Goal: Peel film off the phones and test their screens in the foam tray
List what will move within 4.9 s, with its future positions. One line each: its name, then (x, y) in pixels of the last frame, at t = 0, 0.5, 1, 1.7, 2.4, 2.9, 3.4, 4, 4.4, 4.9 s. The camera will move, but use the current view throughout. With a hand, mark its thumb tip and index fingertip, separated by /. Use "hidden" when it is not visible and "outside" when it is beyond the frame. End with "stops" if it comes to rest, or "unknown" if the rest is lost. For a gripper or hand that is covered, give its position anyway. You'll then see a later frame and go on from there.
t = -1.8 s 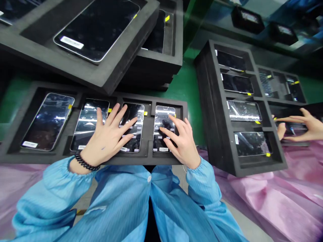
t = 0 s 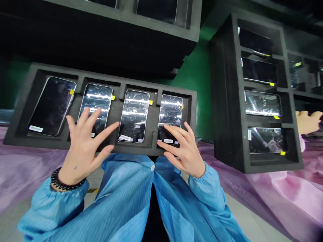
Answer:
left hand: (111, 142)/(119, 123) (124, 131)/(130, 100) (122, 134)/(132, 102) (135, 135)/(142, 103) (122, 121)/(125, 97) (117, 139)/(131, 127) (119, 134)/(135, 122) (125, 121)/(142, 104) (143, 101)/(147, 94) (142, 106)/(150, 89)
right hand: (165, 151)/(158, 144) (164, 147)/(158, 143) (179, 147)/(171, 146) (175, 151)/(169, 139) (135, 153)/(131, 142) (182, 144)/(173, 140) (185, 142)/(177, 138) (192, 119)/(186, 113) (176, 108)/(168, 102) (174, 107)/(165, 102)

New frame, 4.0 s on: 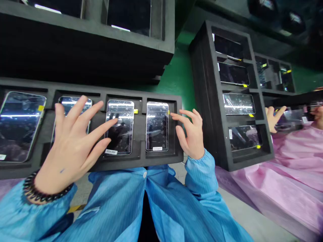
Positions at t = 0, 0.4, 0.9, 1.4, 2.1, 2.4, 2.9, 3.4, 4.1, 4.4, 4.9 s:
left hand: (107, 137)/(122, 120) (125, 113)/(131, 104) (125, 119)/(132, 98) (126, 120)/(134, 102) (128, 122)/(135, 105) (120, 121)/(126, 103) (113, 120)/(114, 101) (124, 119)/(118, 95) (115, 131)/(112, 118) (111, 144)/(110, 129) (111, 157)/(111, 143)
right hand: (177, 126)/(171, 120) (160, 116)/(152, 110) (158, 115)/(150, 111) (158, 116)/(148, 112) (156, 116)/(147, 111) (163, 117)/(155, 112) (171, 117)/(164, 112) (174, 117)/(167, 113) (173, 124)/(166, 121) (172, 130)/(165, 125) (174, 143)/(165, 136)

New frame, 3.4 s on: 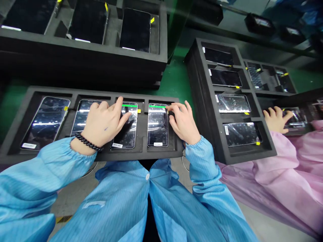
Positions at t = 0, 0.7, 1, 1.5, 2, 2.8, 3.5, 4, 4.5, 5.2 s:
left hand: (129, 115)/(125, 96) (122, 125)/(120, 115) (118, 136)/(118, 124) (117, 147)/(117, 135) (121, 157)/(120, 142) (122, 164)/(119, 147) (126, 165)/(121, 149) (133, 165)/(130, 150) (136, 164)/(135, 149) (141, 165)/(141, 150)
right hand: (172, 115)/(165, 112) (171, 120)/(165, 119) (171, 126)/(164, 122) (173, 137)/(165, 131) (172, 149)/(164, 142) (171, 155)/(163, 150) (168, 156)/(158, 150) (165, 156)/(155, 151) (158, 156)/(148, 153) (153, 155)/(145, 153)

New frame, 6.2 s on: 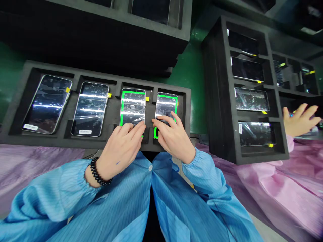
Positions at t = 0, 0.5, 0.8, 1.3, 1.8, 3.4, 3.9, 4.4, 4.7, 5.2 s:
left hand: (140, 137)/(146, 125) (140, 134)/(145, 123) (140, 128)/(145, 117) (138, 116)/(145, 105) (139, 112)/(146, 101) (135, 112)/(147, 100) unknown
right hand: (160, 132)/(151, 126) (164, 131)/(154, 127) (164, 122)/(155, 118) (166, 112)/(157, 107) (166, 107)/(157, 103) (166, 107)/(156, 103) unknown

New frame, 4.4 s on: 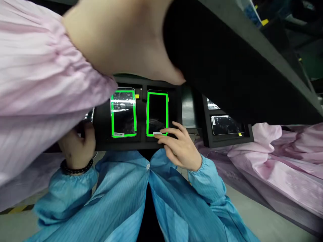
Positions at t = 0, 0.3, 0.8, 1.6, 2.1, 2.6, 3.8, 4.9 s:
right hand: (167, 143)/(158, 143) (157, 143)/(146, 143) (177, 144)/(167, 144) (181, 142)/(170, 143) (168, 131)/(157, 128) (149, 135)/(138, 137) (148, 102)/(135, 94) (129, 132)/(117, 130)

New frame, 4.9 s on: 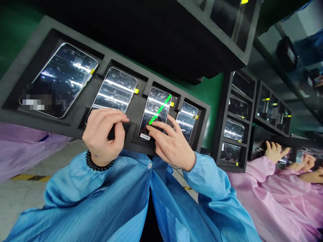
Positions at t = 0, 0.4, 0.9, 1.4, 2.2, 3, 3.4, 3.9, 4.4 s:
right hand: (157, 141)/(145, 134) (151, 151)/(138, 149) (162, 103)/(150, 94) (161, 104)/(151, 96) (165, 131)/(153, 118) (168, 158)/(157, 155) (206, 135)/(198, 126) (201, 125)/(196, 115) (195, 132)/(188, 123)

